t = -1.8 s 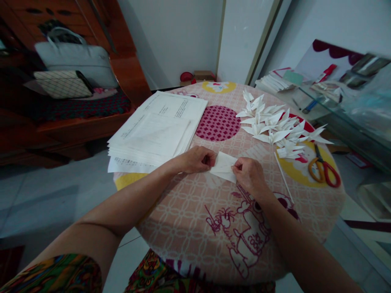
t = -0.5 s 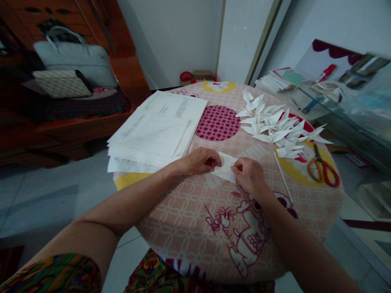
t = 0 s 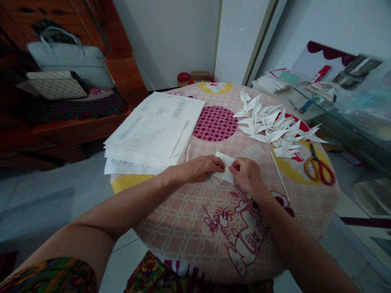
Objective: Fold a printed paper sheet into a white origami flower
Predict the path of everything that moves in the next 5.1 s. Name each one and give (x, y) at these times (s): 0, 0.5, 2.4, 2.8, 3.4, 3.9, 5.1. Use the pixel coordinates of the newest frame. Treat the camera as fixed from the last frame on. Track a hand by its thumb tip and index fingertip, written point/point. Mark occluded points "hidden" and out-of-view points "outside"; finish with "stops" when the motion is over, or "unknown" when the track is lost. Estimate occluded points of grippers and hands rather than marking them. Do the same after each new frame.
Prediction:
small folded white paper: (224, 167) (225, 166) (225, 166) (222, 166) (223, 172) (222, 174) (229, 175)
left hand: (212, 172)/(227, 177) (214, 175)/(231, 178) (208, 176)/(216, 180) (201, 162)/(205, 166) (221, 161)/(225, 155) (224, 165)/(216, 164) (222, 181)/(230, 177)
right hand: (231, 166)/(232, 170) (231, 166)/(232, 169) (232, 170)/(234, 169) (233, 170)/(233, 164) (231, 171)/(231, 154) (228, 171)/(232, 168) (230, 165)/(228, 154)

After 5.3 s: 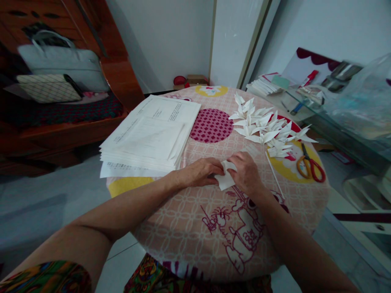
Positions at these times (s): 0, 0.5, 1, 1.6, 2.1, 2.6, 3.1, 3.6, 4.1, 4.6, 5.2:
left hand: (220, 184)/(225, 179) (221, 183)/(223, 185) (218, 179)/(217, 182) (218, 175)/(216, 178) (217, 172)/(215, 176) (217, 174)/(215, 176) (216, 174)/(215, 174) (221, 175)/(223, 178) stops
right hand: (229, 169)/(224, 164) (234, 179)/(225, 179) (228, 184)/(225, 184) (226, 177)/(227, 181) (226, 174)/(227, 177) (225, 173)/(226, 176) (225, 173)/(226, 176) (224, 173)/(225, 176) (241, 174)/(240, 177) (244, 180)/(241, 182) (246, 175)/(245, 176)

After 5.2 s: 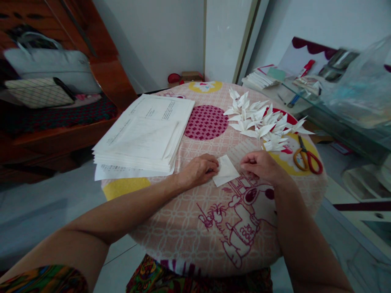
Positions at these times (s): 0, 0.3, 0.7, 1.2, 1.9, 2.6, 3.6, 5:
small folded white paper: (225, 171) (223, 170) (222, 170) (221, 170) (221, 170) (220, 171) (219, 171) (220, 161)
left hand: (216, 172)/(217, 175) (216, 172)/(217, 174) (216, 172)/(217, 175) (216, 172)/(217, 174) (215, 172)/(217, 175) (212, 173)/(217, 169) (213, 173)/(220, 157) (211, 160)/(215, 161)
right hand: (242, 170)/(241, 171) (234, 175)/(231, 175) (227, 175)/(228, 174) (231, 174)/(230, 174) (227, 172)/(226, 172) (220, 175)/(222, 174) (228, 174)/(225, 172) (232, 163)/(227, 164)

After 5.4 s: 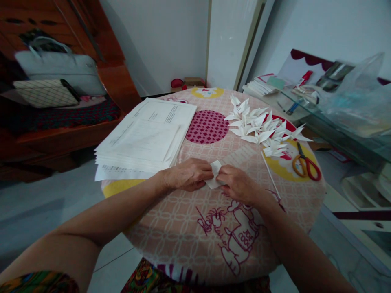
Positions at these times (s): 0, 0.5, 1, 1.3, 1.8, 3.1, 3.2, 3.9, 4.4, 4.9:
left hand: (207, 180)/(209, 183) (210, 186)/(208, 187) (209, 177)/(204, 183) (208, 180)/(205, 181) (206, 180)/(205, 181) (204, 179)/(204, 181) (204, 179)/(204, 181) (206, 179)/(216, 186) (205, 180)/(212, 187) (201, 182)/(202, 190)
right hand: (223, 184)/(221, 187) (221, 183)/(217, 188) (219, 178)/(218, 183) (218, 178)/(220, 181) (224, 180)/(224, 183) (223, 177)/(224, 180) stops

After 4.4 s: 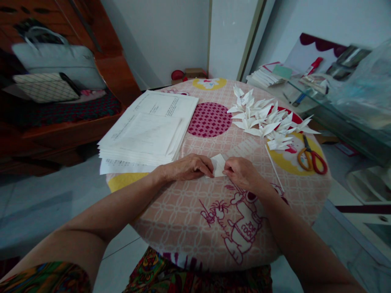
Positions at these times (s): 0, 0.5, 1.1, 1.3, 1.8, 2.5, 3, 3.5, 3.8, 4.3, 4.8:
left hand: (207, 174)/(214, 181) (203, 175)/(204, 183) (210, 176)/(221, 179) (209, 175)/(221, 179) (209, 176)/(221, 178) (209, 176)/(220, 180) (202, 178)/(203, 186) (212, 172)/(208, 162) (212, 170)/(212, 158) (212, 168)/(217, 155) (213, 160)/(214, 149)
right hand: (226, 171)/(226, 173) (226, 171)/(226, 173) (232, 170)/(234, 175) (234, 169)/(232, 173) (229, 173)/(230, 174) (226, 173)/(228, 173) (227, 173)/(229, 173) (229, 173)/(230, 173) (228, 173)/(231, 173) (225, 160)/(223, 152) (222, 166)/(216, 153)

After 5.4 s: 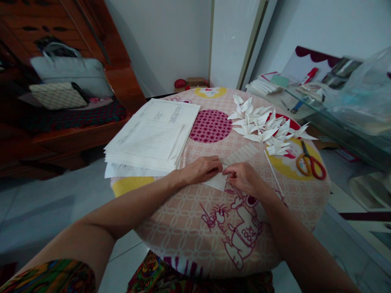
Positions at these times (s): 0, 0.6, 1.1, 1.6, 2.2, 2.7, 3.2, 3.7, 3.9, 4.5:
small folded white paper: (216, 179) (220, 176) (221, 172) (219, 172) (219, 172) (220, 171) (218, 174) (213, 173) stops
left hand: (217, 171)/(220, 174) (216, 187)/(219, 186) (213, 179)/(215, 180) (215, 172)/(213, 177) (215, 172)/(212, 176) (215, 173)/(212, 176) (216, 172)/(213, 176) (204, 180)/(207, 174) stops
right hand: (229, 179)/(222, 177) (228, 187)/(222, 180) (228, 181)/(226, 184) (225, 176)/(225, 179) (225, 176)/(226, 179) (228, 174)/(229, 177) (220, 171)/(218, 172) (217, 177)/(217, 173) (215, 178)/(217, 173) (214, 181)/(217, 173)

